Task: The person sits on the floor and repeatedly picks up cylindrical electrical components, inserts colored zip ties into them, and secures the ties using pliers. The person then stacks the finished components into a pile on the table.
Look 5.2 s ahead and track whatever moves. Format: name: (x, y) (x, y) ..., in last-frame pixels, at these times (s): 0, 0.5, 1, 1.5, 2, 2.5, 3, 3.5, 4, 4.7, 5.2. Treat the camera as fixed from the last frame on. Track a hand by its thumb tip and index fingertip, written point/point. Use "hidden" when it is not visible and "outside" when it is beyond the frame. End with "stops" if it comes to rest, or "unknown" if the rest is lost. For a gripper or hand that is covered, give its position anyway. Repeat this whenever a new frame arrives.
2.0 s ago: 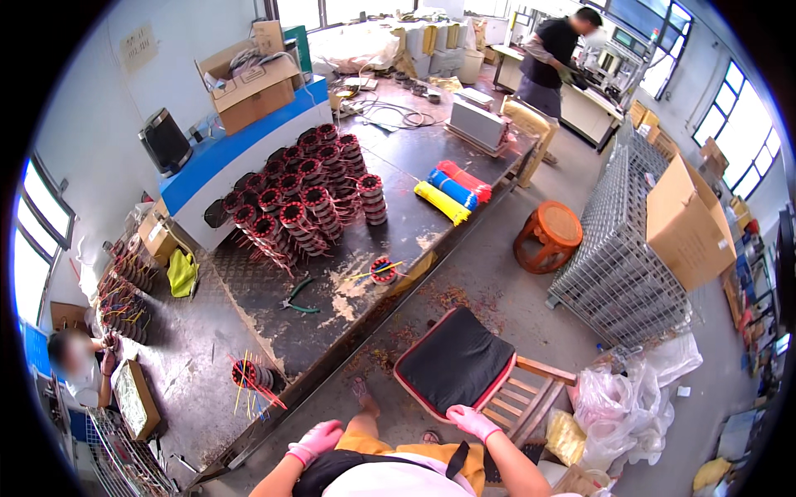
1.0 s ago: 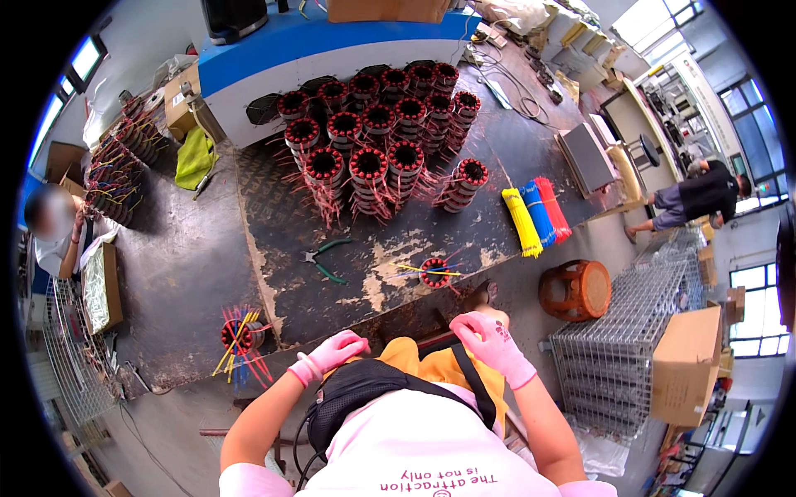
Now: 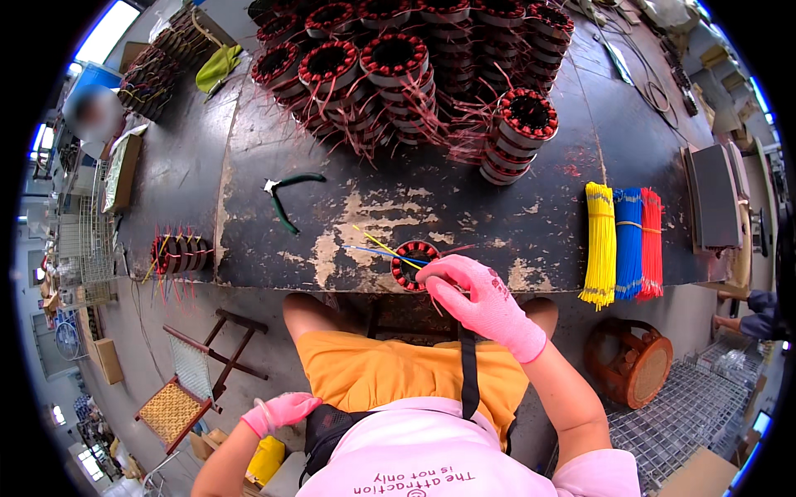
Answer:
copper-wound motor stator: (415, 266) (415, 266) (409, 273) (409, 253) (404, 256) (405, 254) (391, 262) (382, 287) (400, 270) stops
red lead wire: hidden hidden hidden hidden hidden hidden (667, 280) (341, 265) (366, 256) (374, 253) (367, 263)
left hand: (318, 403)/(319, 403) (368, 320)/(368, 313) (392, 297)/(390, 251) (406, 277)/(416, 219) (400, 282)/(407, 226) (403, 284)/(412, 226) (394, 287)/(400, 230) (382, 285)/(390, 269) (405, 247)/(409, 237) (409, 250)/(409, 241) (415, 262)/(416, 254)
right hand: (432, 286)/(424, 278) (491, 341)/(481, 331) (520, 319)/(513, 305) (601, 304)/(601, 296) (648, 257)/(655, 262) (663, 259)/(663, 260) (671, 301)/(671, 313) (395, 286)/(403, 278) (423, 262)/(430, 257) (432, 263)/(432, 253) (433, 273)/(432, 262)

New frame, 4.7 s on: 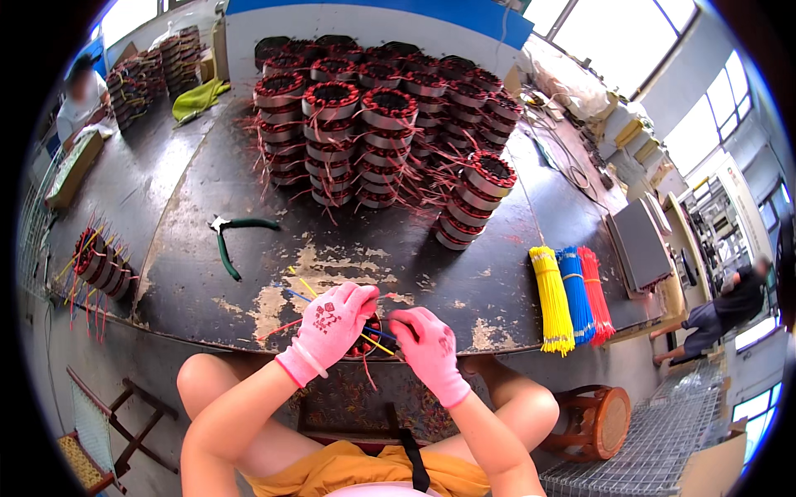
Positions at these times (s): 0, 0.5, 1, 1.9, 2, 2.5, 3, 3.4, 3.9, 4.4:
red lead wire: (330, 311) (322, 320) (325, 326) (336, 329) (333, 329) (332, 328) stops
left hand: (370, 309)/(371, 299) (377, 322)/(379, 312) (382, 331)/(382, 322) (391, 338)/(390, 328) (389, 339)/(389, 330) stops
right hand: (393, 326)/(392, 316) (397, 334)/(396, 321) (404, 326)/(399, 317) (400, 317)/(394, 316) (405, 321)/(404, 313) (401, 334)/(398, 344) (399, 329)/(396, 329) (405, 331)/(403, 328) (404, 327)/(399, 342) (404, 337)/(403, 317)

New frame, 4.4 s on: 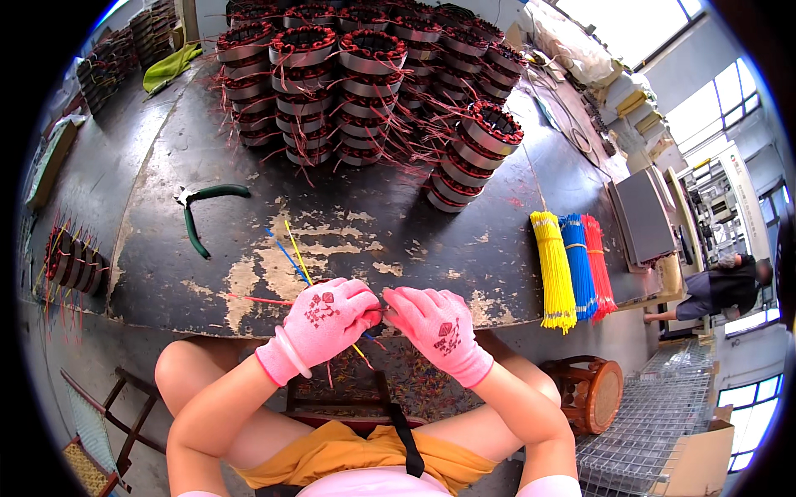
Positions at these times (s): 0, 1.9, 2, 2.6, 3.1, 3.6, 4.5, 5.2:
copper-wound motor stator: (336, 314) (335, 316) (334, 316) (335, 314) (338, 319) (329, 304) (314, 277) (316, 274)
green-handled pliers: (201, 205) (201, 205) (201, 205) (201, 205) (201, 205) (202, 205) (410, 313) (398, 302)
red lead wire: (303, 304) (302, 305) (302, 305) (298, 308) (312, 303) (308, 289) (302, 265) (299, 266)
left hand: (370, 318)/(370, 311) (369, 320)/(369, 313) (369, 320)/(370, 312) (362, 319)/(370, 301) (327, 350)/(353, 280) (362, 339)/(356, 288) (314, 311)/(325, 240) (318, 314)/(326, 239)
right hand: (391, 314)/(389, 292) (394, 311)/(396, 312) (394, 312)/(399, 305) (381, 304)/(386, 307) (373, 262)/(379, 262) (206, 243)/(238, 189) (409, 324)/(388, 333) (396, 308)/(384, 323)

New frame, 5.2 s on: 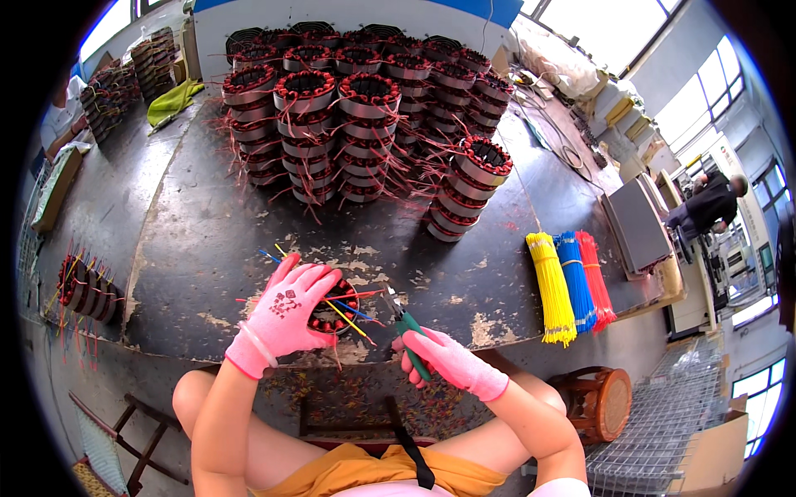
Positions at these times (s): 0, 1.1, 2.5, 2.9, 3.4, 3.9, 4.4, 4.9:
copper-wound motor stator: (330, 306) (328, 306) (318, 298) (319, 297) (318, 298) (172, 316) (171, 310) (85, 316)
green-handled pliers: (407, 328) (404, 331) (404, 342) (398, 334) (404, 328) (220, 242) (216, 251) (216, 251)
left hand: (332, 342)/(337, 273) (333, 341)/(326, 270) (338, 328)/(299, 268) (338, 328)/(297, 266) (334, 328)/(297, 268) (191, 337)/(173, 283) (187, 332)/(159, 277) (127, 334)/(90, 266)
right hand: (406, 334)/(395, 348) (406, 338)/(393, 352) (413, 341)/(390, 360) (401, 334)/(385, 354) (411, 332)/(397, 348) (226, 262)/(253, 228) (334, 346)/(326, 304) (408, 330)/(405, 297)

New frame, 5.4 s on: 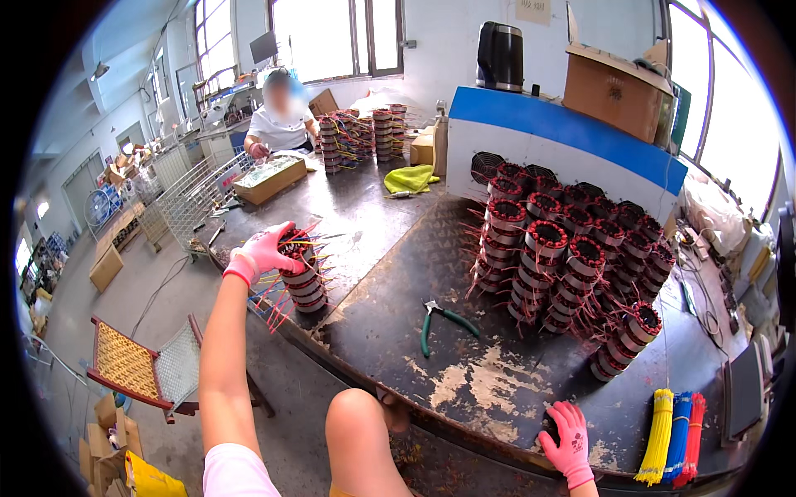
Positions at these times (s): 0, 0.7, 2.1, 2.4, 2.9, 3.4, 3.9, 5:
copper-wound motor stator: (644, 321) (644, 321) (644, 321) (644, 321) (644, 321) (644, 321) (644, 321) (588, 392)
left hand: (298, 267)/(290, 223) (292, 269)/(290, 228) (295, 277)/(291, 228) (292, 281)/(291, 229) (311, 275)/(308, 239) unknown

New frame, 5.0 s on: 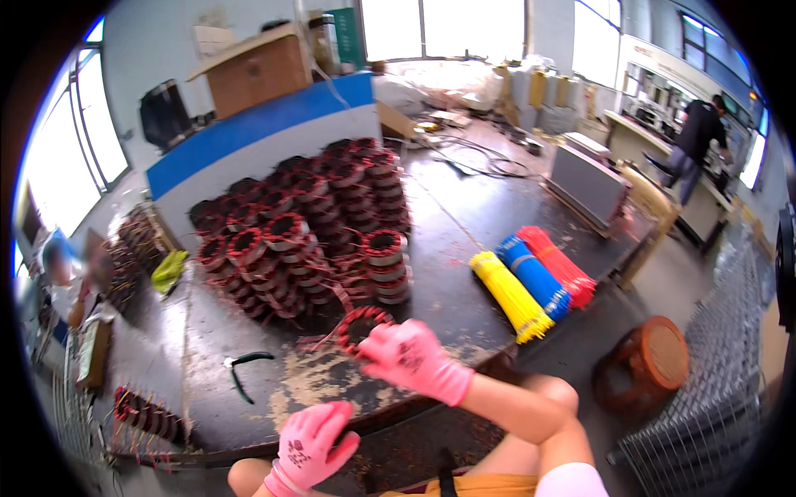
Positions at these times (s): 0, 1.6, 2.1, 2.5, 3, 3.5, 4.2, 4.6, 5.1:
copper-wound motor stator: (366, 333) (359, 377) (356, 378) (357, 382) (356, 382) (349, 389) (341, 393) (335, 392) (344, 404)
yellow lead wire: hidden hidden hidden hidden (515, 266) (519, 288) (524, 300) (321, 401) (329, 404)
left hand: (349, 436)/(347, 410) (376, 389)/(365, 373) (379, 397)/(366, 376) (361, 411)/(361, 391) (377, 402)/(369, 381) (361, 417)/(356, 399) (353, 420)/(349, 401) (361, 409)/(361, 395) (356, 388)/(353, 381)

